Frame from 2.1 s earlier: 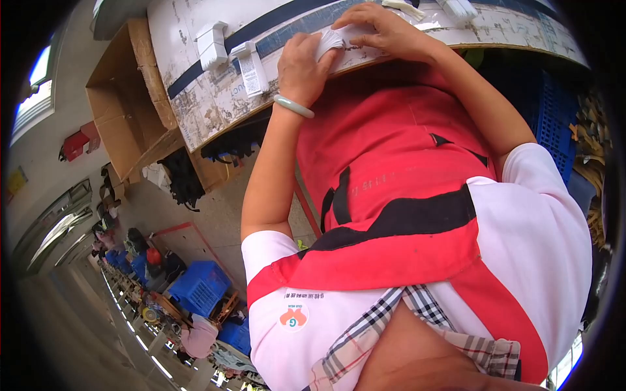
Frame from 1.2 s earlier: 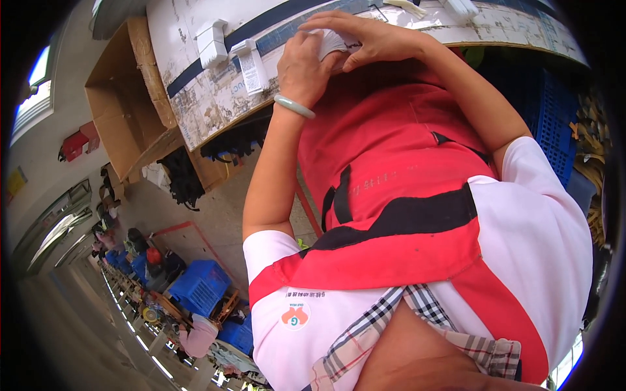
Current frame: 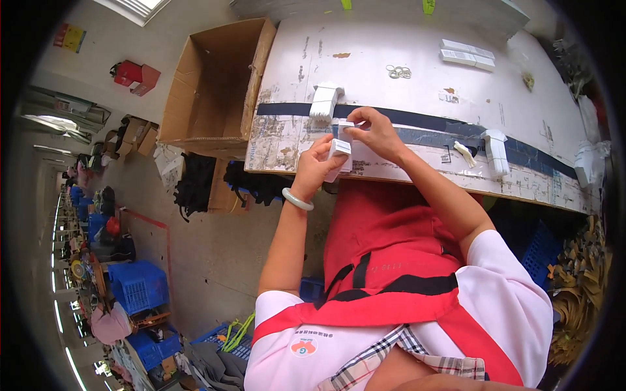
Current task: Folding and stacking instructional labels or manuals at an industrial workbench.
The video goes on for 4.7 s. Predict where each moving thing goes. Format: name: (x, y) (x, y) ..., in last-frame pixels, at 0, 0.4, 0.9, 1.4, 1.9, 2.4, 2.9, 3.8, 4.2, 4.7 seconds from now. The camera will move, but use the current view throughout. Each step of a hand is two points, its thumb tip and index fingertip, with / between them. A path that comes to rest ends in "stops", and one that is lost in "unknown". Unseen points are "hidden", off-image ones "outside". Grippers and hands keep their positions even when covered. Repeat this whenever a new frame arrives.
stack of white printed labels: (338, 154) (363, 162) (372, 170) (376, 179) (397, 193) (390, 176) (384, 163) (387, 158) (387, 156) (389, 152)
stack of white printed labels: (345, 132) (377, 145) (390, 161) (392, 166) (409, 168) (402, 158) (395, 135) (395, 139) hidden hidden
thin pale rubber band: hidden (378, 137) (392, 147) (406, 134) (417, 121) stops
left hand: (344, 158)/(343, 144) (364, 166)/(369, 150) (374, 168)/(379, 157) (384, 175)/(388, 166) (392, 199)/(400, 185) (390, 183)/(395, 170) (393, 142)/(388, 129) (388, 145)/(383, 142) (391, 150)/(384, 139) (395, 171)/(383, 143)
right hand: (349, 131)/(351, 121) (384, 136)/(386, 126) (397, 144)/(400, 142) (418, 134)/(413, 119) (411, 181)/(387, 146) (406, 167)/(404, 152) (399, 168)/(394, 150) (402, 160)/(398, 147) (404, 158)/(403, 145) (403, 160)/(406, 145)

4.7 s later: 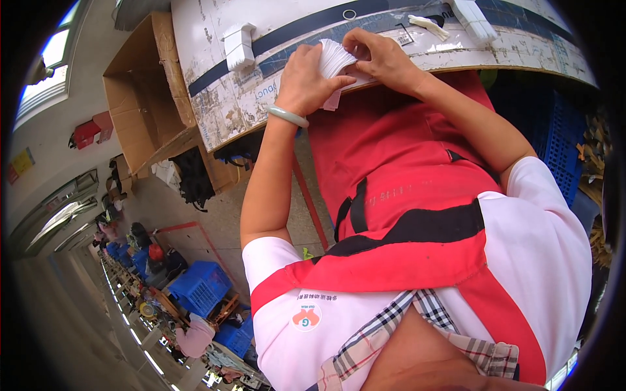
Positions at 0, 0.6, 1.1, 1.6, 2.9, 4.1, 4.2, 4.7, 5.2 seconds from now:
left hand: (351, 79)/(323, 56) (340, 75)/(319, 47) stops
right hand: (356, 63)/(350, 46) (362, 72)/(353, 55) (362, 63)/(352, 59) (355, 57)/(347, 55) (346, 59)/(341, 56) (350, 57)/(344, 52) stops

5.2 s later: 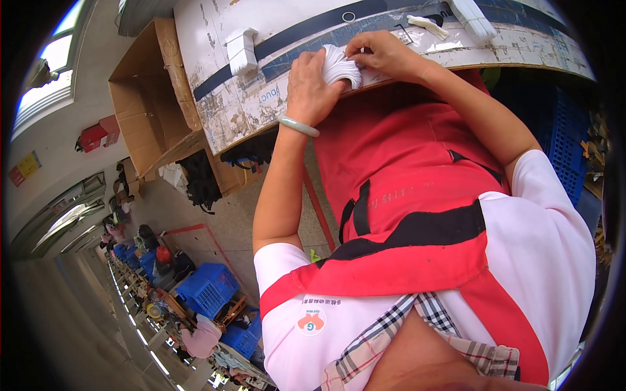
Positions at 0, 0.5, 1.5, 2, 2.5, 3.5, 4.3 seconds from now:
left hand: (343, 82)/(322, 52) (344, 79)/(324, 51) (345, 71)/(323, 48) (330, 57)/(322, 50) (345, 78)/(321, 50) (342, 81)/(319, 52) (342, 84)/(320, 55)
right hand: (353, 59)/(347, 53) (350, 61)/(341, 41) (363, 71)/(350, 43) (358, 72)/(348, 48) (357, 71)/(348, 48) (365, 69)/(355, 60) (367, 66)/(354, 58)

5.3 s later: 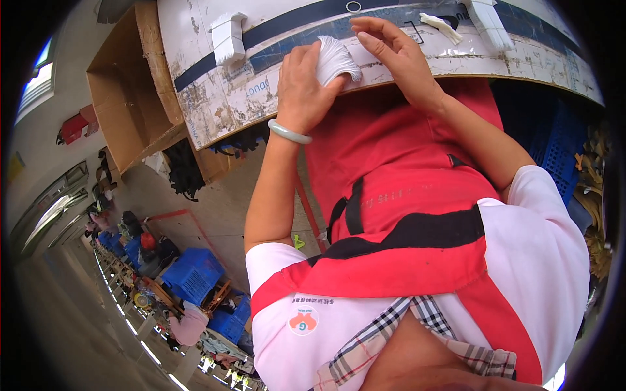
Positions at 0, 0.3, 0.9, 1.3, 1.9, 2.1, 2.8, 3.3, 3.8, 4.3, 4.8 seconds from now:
stack of white printed labels: (335, 61) (338, 60) (338, 57) (338, 54) (336, 58) (338, 61) (334, 54) (326, 59) (324, 76) (326, 54) (329, 55)
thin pale rubber band: (353, 7) (353, 7) (353, 7) (353, 7) (353, 7) (353, 7) (347, 10) (350, 9) (333, 34) hidden hidden
right hand: (359, 45)/(348, 29) (349, 27)/(338, 14) (354, 22)/(343, 13) (334, 7)/(319, 2) (304, 21)/(286, 23) (308, 40)/(288, 29) (352, 8)/(355, 5) (351, 9)/(353, 6) (340, 27)/(343, 27) (352, 63)/(341, 36) (354, 70)/(341, 41)

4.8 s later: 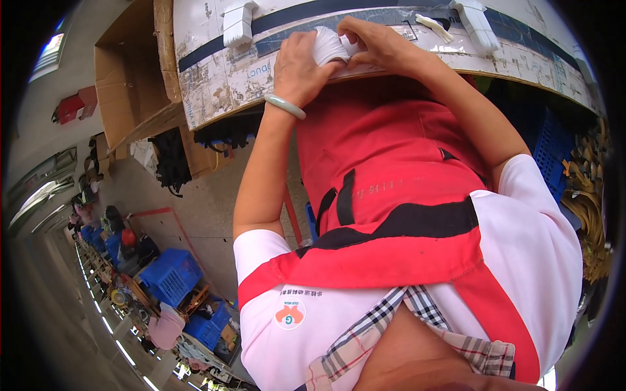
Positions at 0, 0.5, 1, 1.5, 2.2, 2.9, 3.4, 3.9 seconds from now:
stack of white printed labels: (330, 47) (329, 48) (330, 47) (331, 46) (327, 49) (327, 49) (315, 59) (317, 65)
left hand: (336, 63)/(314, 34) (337, 63)/(314, 33) (336, 62)/(315, 34) (338, 63)/(316, 35) (338, 64)/(314, 35) (339, 63)/(315, 38) (332, 61)/(319, 43) (322, 62)/(328, 43)
right hand: (352, 62)/(343, 34) (355, 64)/(323, 23) (351, 60)/(316, 21) (342, 14)/(334, 2) (304, 13)/(299, 8) (297, 13)/(290, 15) (335, 24)/(332, 20) (332, 35)/(326, 28)

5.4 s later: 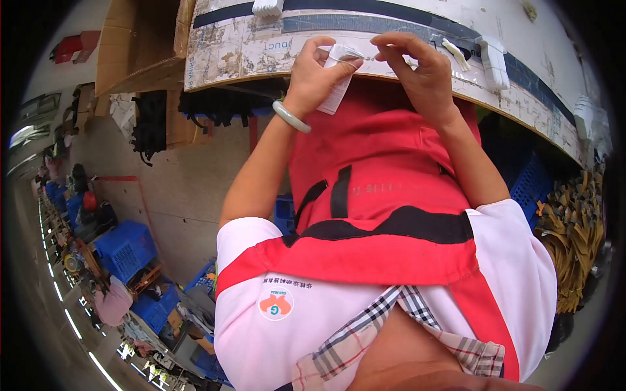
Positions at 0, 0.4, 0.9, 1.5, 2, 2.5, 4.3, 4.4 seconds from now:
stack of white printed labels: (338, 72) (351, 76) (359, 52) (345, 48) (364, 47) (360, 46) (347, 48) (353, 44)
thin pale rubber band: (360, 59) (354, 70) (366, 52) hidden hidden hidden (338, 49) (350, 42)
left hand: (356, 66)/(333, 43) (369, 76)/(351, 44) (348, 57)/(335, 27) (336, 67)/(337, 26) (362, 65)/(359, 27) (354, 65)/(352, 31) (339, 62)/(337, 30) (341, 53)/(341, 24)
right hand: (381, 53)/(374, 42) (365, 69)/(364, 30) (355, 77)/(362, 37) (359, 62)/(353, 33) outside outside (369, 64)/(359, 28) (358, 59)/(343, 17)

